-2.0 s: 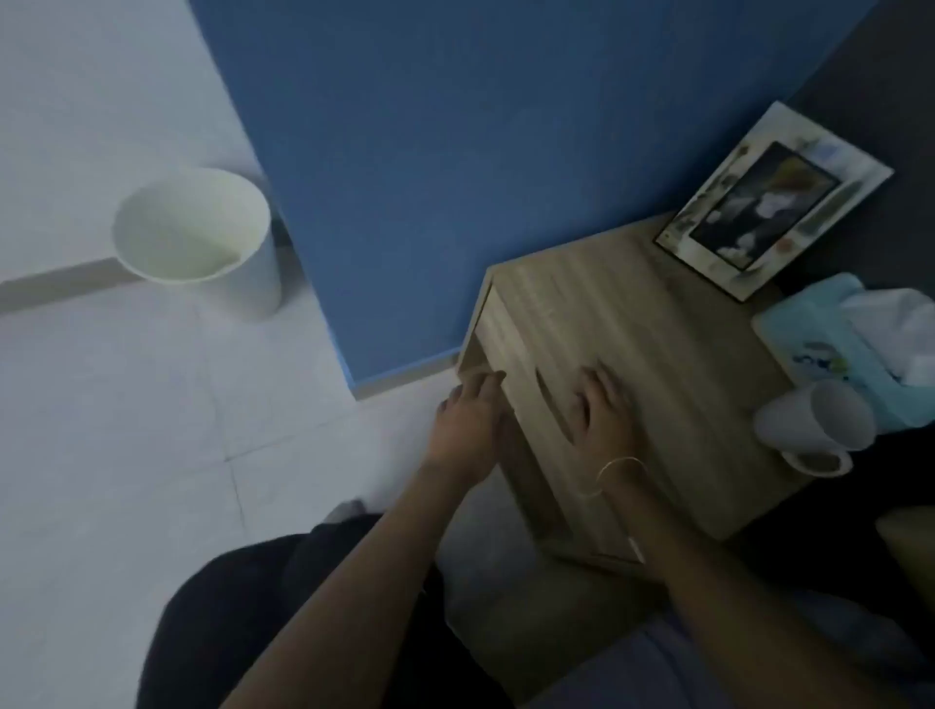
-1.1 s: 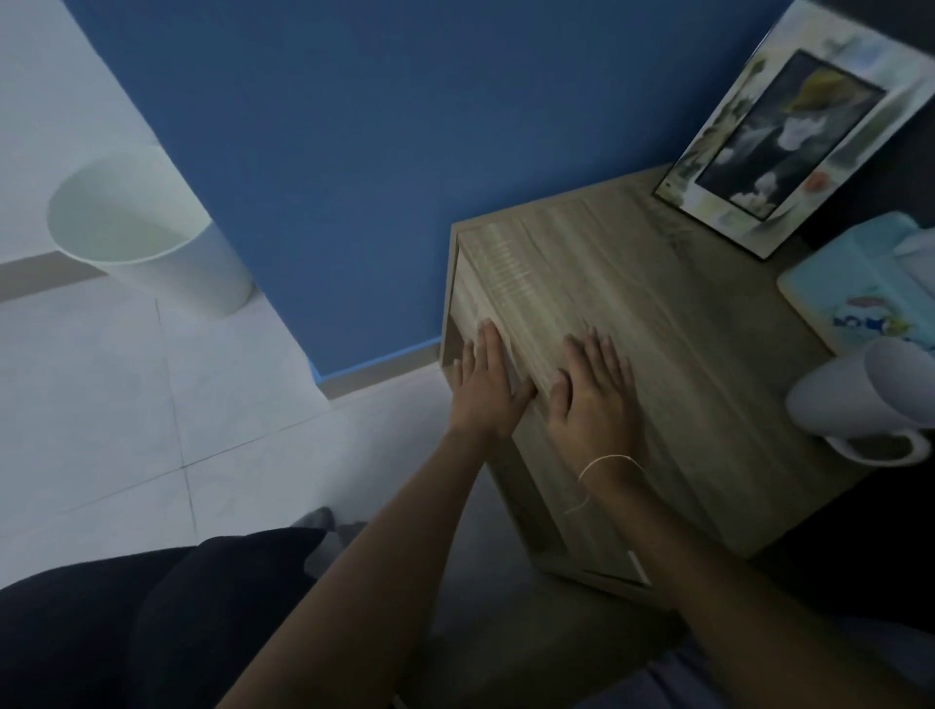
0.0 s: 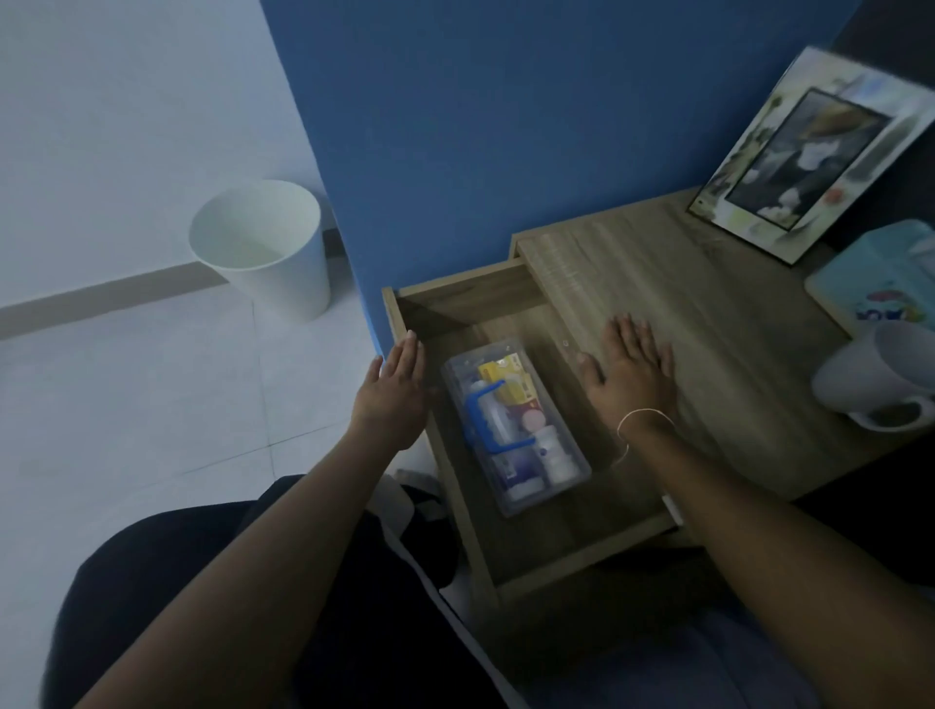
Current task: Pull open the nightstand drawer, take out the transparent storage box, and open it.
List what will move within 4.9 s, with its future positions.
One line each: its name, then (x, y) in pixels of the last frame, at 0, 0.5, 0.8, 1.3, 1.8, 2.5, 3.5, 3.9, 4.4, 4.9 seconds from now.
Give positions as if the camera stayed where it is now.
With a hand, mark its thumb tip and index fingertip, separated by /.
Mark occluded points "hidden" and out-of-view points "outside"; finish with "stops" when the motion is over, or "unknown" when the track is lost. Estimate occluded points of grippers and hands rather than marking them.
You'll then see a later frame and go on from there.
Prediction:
clear storage box with blue handle: (514, 425) (514, 425) (510, 418) (508, 373) (631, 298) (655, 277) (660, 238) (661, 239) (657, 243) (654, 247)
left hand: (432, 382)/(419, 337) (497, 355)/(480, 312) (515, 369)/(484, 339) (514, 306)/(477, 293) (622, 247)/(580, 216) (636, 270)/(629, 231) (644, 231)/(623, 190) (614, 261)/(599, 252) (631, 247)/(613, 262) (617, 274)/(589, 252)
right hand: (587, 354)/(614, 322) (513, 455)/(540, 405) (487, 507)/(541, 411) (485, 470)/(547, 359) (639, 392)/(698, 271) (672, 311)/(713, 267) (682, 266)/(738, 216) (685, 298)/(730, 244) (691, 299)/(722, 251) (685, 303)/(719, 258)

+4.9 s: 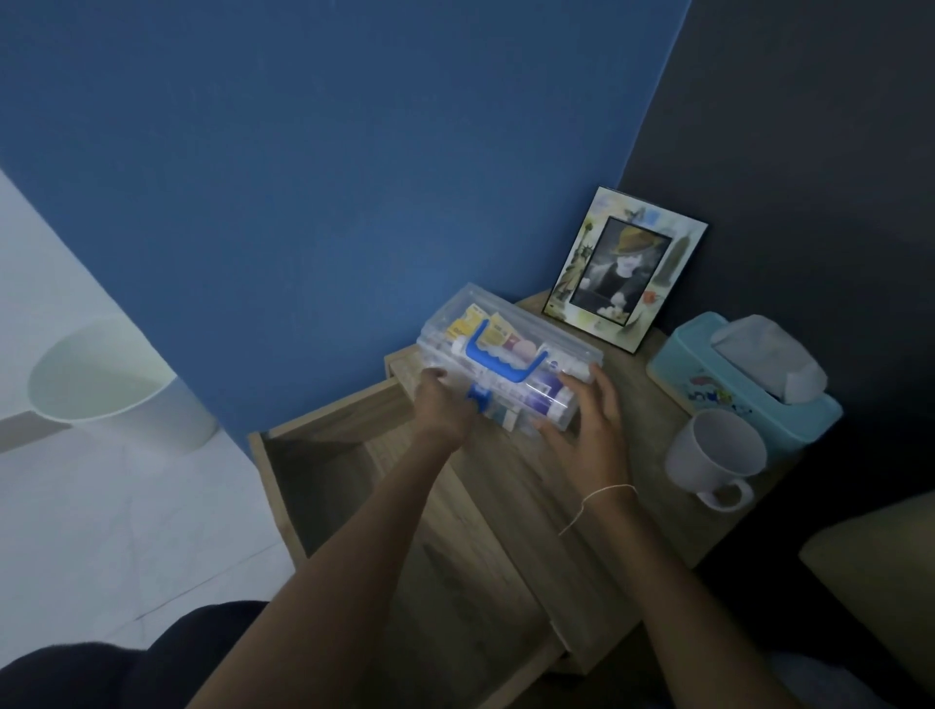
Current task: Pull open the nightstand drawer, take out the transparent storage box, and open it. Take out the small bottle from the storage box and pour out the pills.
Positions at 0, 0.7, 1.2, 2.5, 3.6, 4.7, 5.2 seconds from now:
small clear pill bottle: hidden (522, 352) (522, 352) hidden (567, 564) (577, 542) (593, 532)
pink bottle cap: (518, 404) (518, 404) (518, 404) hidden (571, 545) (578, 520) (588, 496)
left hand: (476, 396)/(451, 375) (473, 382)/(458, 336) (471, 380)/(457, 341) (534, 357)/(517, 338) (580, 577)/(600, 531) (589, 544)/(590, 513) (609, 519)/(585, 498)
right hand: (537, 418)/(556, 376) (586, 329)/(638, 289) (585, 366)/(633, 341) (547, 470)/(571, 441) (583, 554)/(548, 548) (596, 526)/(561, 521) (602, 526)/(571, 512)

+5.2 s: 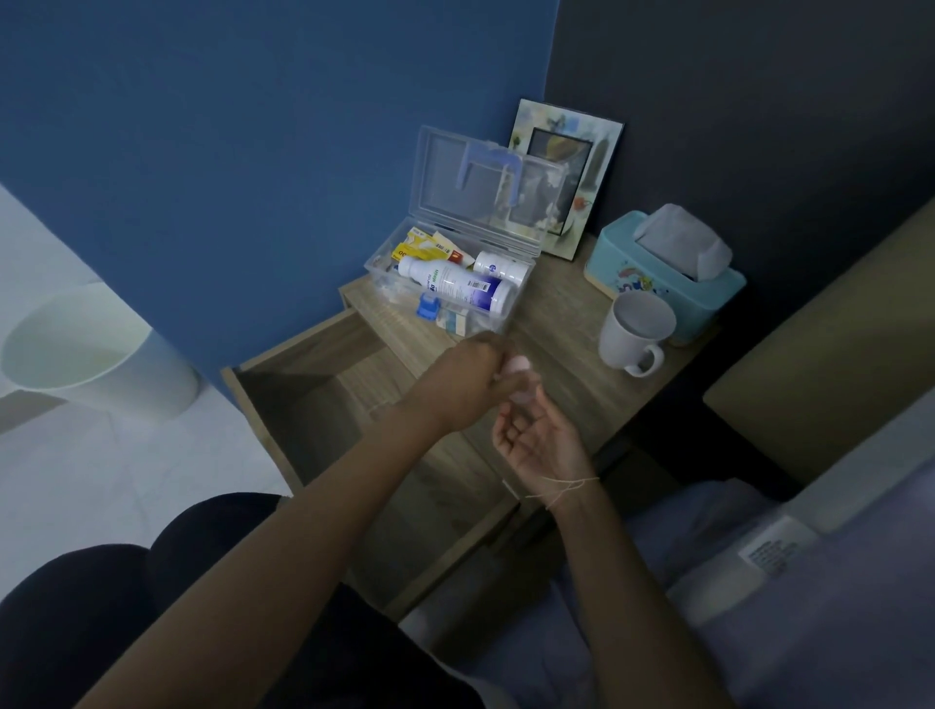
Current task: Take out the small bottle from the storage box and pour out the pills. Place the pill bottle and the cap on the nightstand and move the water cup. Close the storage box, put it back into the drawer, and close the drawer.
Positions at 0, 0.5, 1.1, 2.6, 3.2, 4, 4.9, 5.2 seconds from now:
small clear pill bottle: (524, 395) (533, 425) (542, 439) stops
pink bottle cap: (517, 365) (486, 402) (507, 421) stops
white mug: (637, 332) (637, 332) (637, 332) (634, 329) (574, 367) stops
left hand: (530, 376)/(513, 366) (490, 412)/(492, 388) (512, 428)/(503, 411) (478, 393)/(465, 356) (478, 392)/(465, 355) (453, 404)/(438, 372) (406, 254)/(380, 220) (408, 272)/(366, 252)
right hand: (529, 386)/(505, 383) (516, 433)/(533, 411) (526, 450)/(543, 429) (608, 338)/(656, 331) (550, 387)/(605, 364) (512, 418)/(549, 379) (486, 222)/(509, 165) (518, 190)/(575, 144)

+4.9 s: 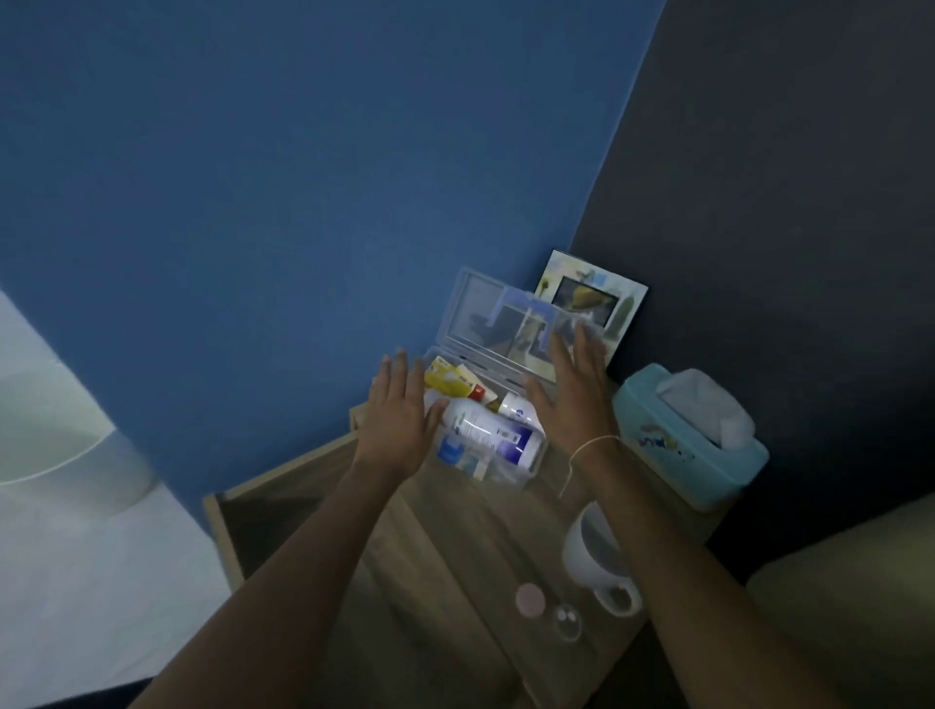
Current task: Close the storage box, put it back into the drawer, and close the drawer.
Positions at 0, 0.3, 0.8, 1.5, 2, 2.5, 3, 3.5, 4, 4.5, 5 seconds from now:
clear storage box with blue handle: (479, 414) (479, 409) (471, 413) (471, 415) (473, 415) (472, 413) (471, 411) (473, 411) (472, 411) (463, 417) (455, 424)
left hand: (439, 397)/(414, 356) (434, 409)/(389, 379) (411, 389)/(382, 353) (445, 444)/(434, 387) (444, 465)/(436, 390) (448, 438)/(435, 395) (448, 433)/(436, 393) (452, 446)/(435, 395) (458, 432)/(436, 399) (435, 416)/(388, 405) (433, 427)/(438, 429)
right hand: (526, 375)/(554, 324) (555, 342)/(613, 307) (523, 428)/(538, 393) (501, 448)/(509, 425) (497, 444)/(510, 398) (495, 444)/(510, 399) (496, 466)/(511, 401) (496, 468)/(512, 401) (497, 474)/(510, 402) (498, 412)/(520, 388) (480, 417)/(502, 411)

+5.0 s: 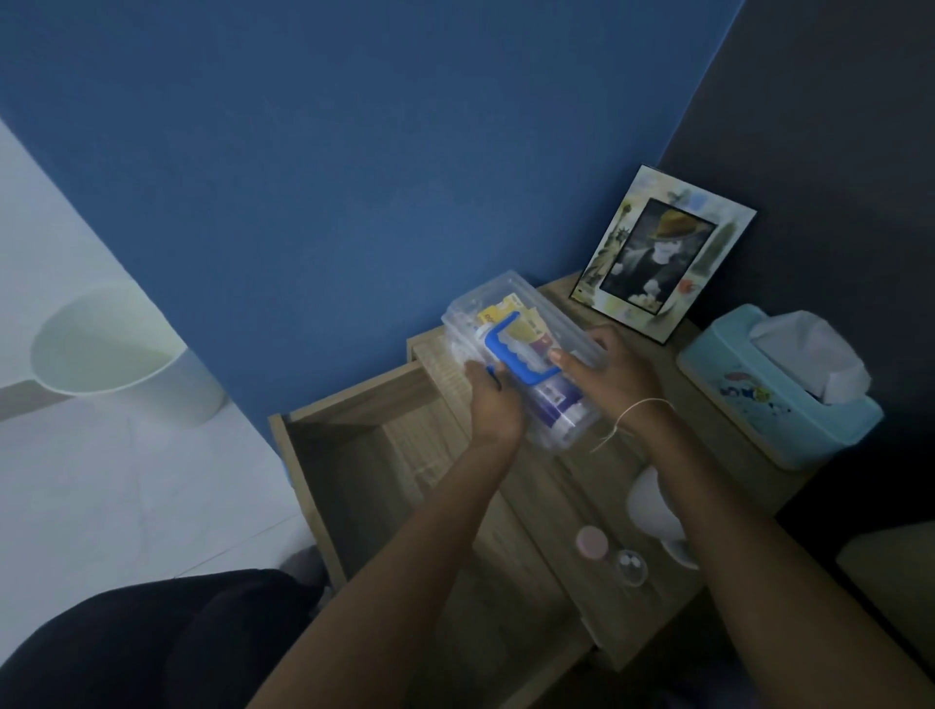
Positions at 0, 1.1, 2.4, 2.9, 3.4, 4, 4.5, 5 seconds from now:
wooden nightstand drawer: (431, 538) (431, 538) (431, 538) (431, 538) (442, 548) (478, 514) (488, 503) (484, 501)
clear storage box with blue handle: (523, 360) (406, 523) (407, 541) (425, 539) (425, 539) (425, 539) hidden hidden
left hand: (498, 362)/(502, 364) (384, 490)/(381, 498) (415, 537)/(400, 484) (353, 494)/(295, 474) (379, 476)/(321, 456) (443, 454)/(410, 408) (461, 447)/(436, 400) (446, 451)/(444, 408)
right hand: (549, 355)/(573, 349) (437, 495)/(448, 462) (441, 550)/(452, 503) (478, 435)/(492, 396) (486, 433)/(490, 395) (486, 433)/(489, 396) (487, 433)/(490, 397) (494, 430)/(496, 398)

